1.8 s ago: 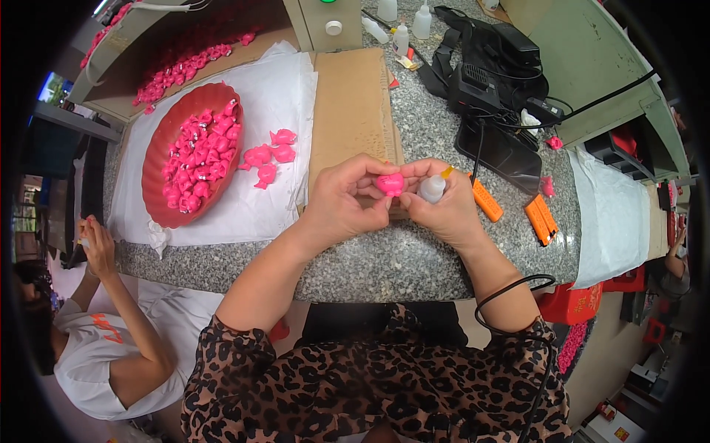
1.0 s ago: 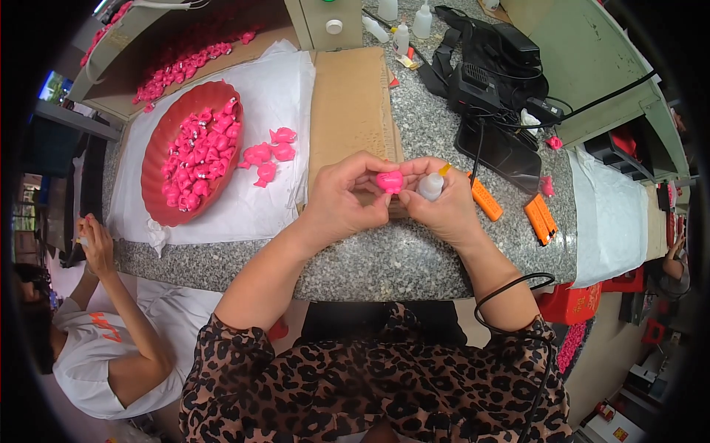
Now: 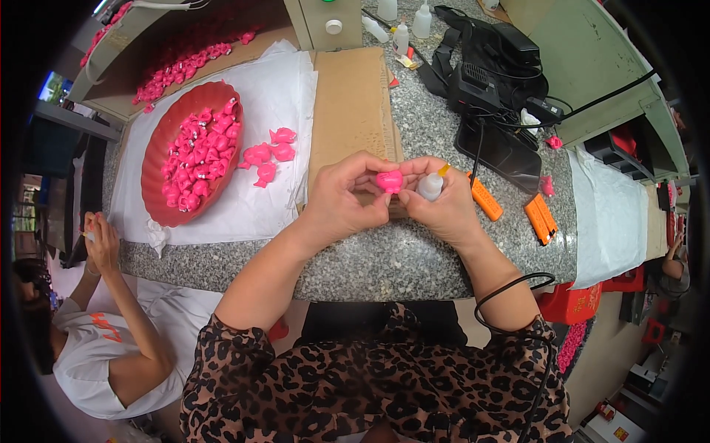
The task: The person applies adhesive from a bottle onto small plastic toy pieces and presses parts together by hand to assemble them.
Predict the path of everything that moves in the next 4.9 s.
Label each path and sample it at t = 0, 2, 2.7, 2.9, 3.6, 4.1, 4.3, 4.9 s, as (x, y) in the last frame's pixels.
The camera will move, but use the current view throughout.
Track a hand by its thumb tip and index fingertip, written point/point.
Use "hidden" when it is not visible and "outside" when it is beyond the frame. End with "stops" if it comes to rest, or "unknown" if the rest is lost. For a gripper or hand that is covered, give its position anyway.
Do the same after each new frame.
small pink plastic toy: hidden (390, 181) (389, 179) (388, 172) (390, 166) (388, 184) (392, 178) (392, 171)

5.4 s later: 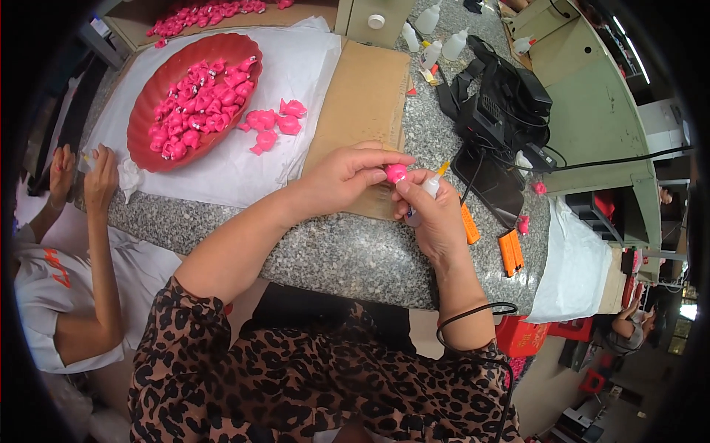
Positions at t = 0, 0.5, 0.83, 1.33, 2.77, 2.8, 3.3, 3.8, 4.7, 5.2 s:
small pink plastic toy: (396, 173) (398, 175) (397, 175) (396, 171) (388, 187) (388, 188) (389, 191) (389, 190) (386, 186) (384, 181)
glue bottle with yellow nozzle: (426, 193) (428, 193) (426, 193) (429, 192) (422, 201) (421, 201) (421, 200) (421, 198) (415, 192) (412, 189)
left hand: (388, 179)/(411, 163) (392, 179)/(415, 165) (388, 179)/(412, 166) (388, 179)/(408, 162) (388, 205)/(402, 180) (388, 205)/(402, 180) (388, 206)/(403, 184) (384, 198)/(402, 181) (383, 193)/(397, 176) (379, 189)/(394, 176)

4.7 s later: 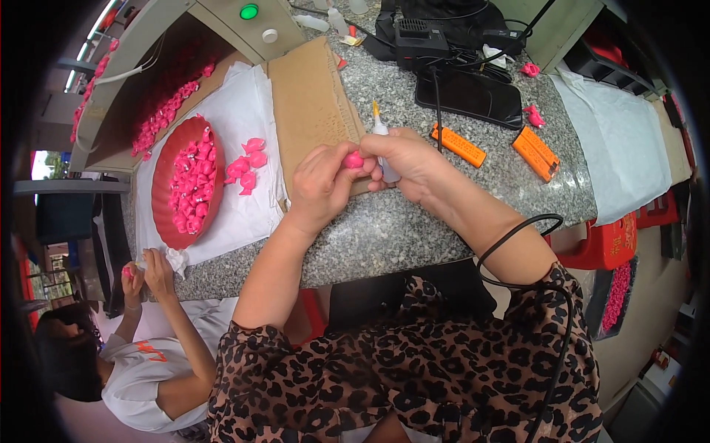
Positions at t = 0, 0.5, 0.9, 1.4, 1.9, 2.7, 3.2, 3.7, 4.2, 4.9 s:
left hand: (359, 168)/(357, 146) (354, 166)/(355, 148) (357, 166)/(357, 148) (364, 168)/(360, 148) (363, 168)/(359, 148) (366, 164)/(350, 142) (366, 170)/(352, 148) (358, 158)/(358, 149) (347, 156)/(353, 158) (347, 156)/(351, 156)

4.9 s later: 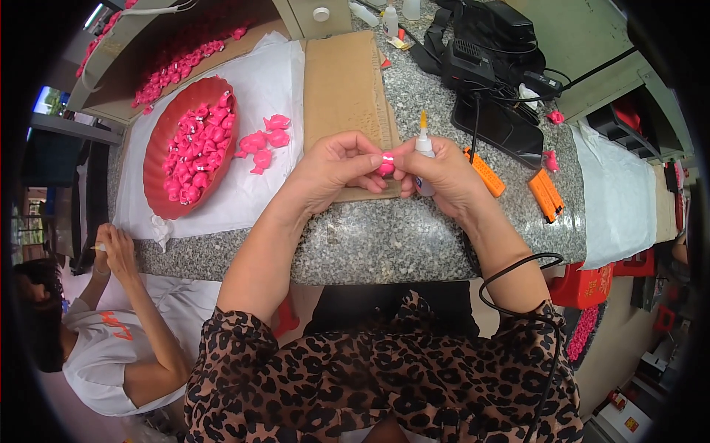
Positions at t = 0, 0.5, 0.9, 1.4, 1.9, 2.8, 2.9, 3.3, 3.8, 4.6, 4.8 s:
left hand: (380, 158)/(381, 159) (380, 163)/(381, 162) (381, 164)/(382, 163) (392, 171)/(388, 147) (376, 162)/(394, 139) (385, 172)/(404, 142) (386, 172)/(404, 144) (385, 175)/(405, 139) (385, 176)/(401, 144) (387, 182)/(401, 148) (389, 182)/(403, 149)

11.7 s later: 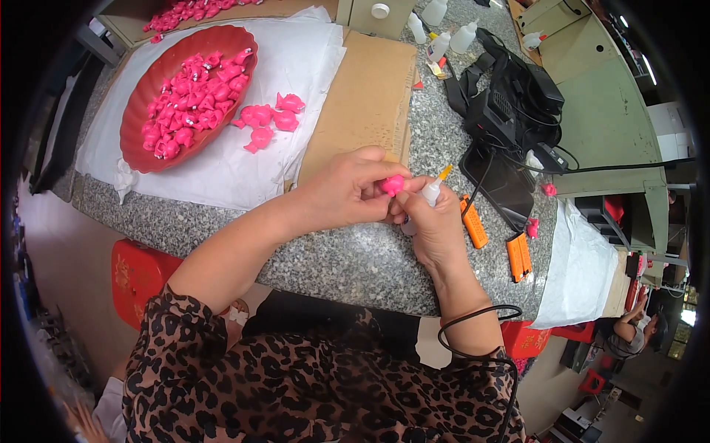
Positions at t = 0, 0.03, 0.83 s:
left hand: (393, 206)/(414, 179) (392, 206)/(414, 178) (384, 192)/(405, 163)

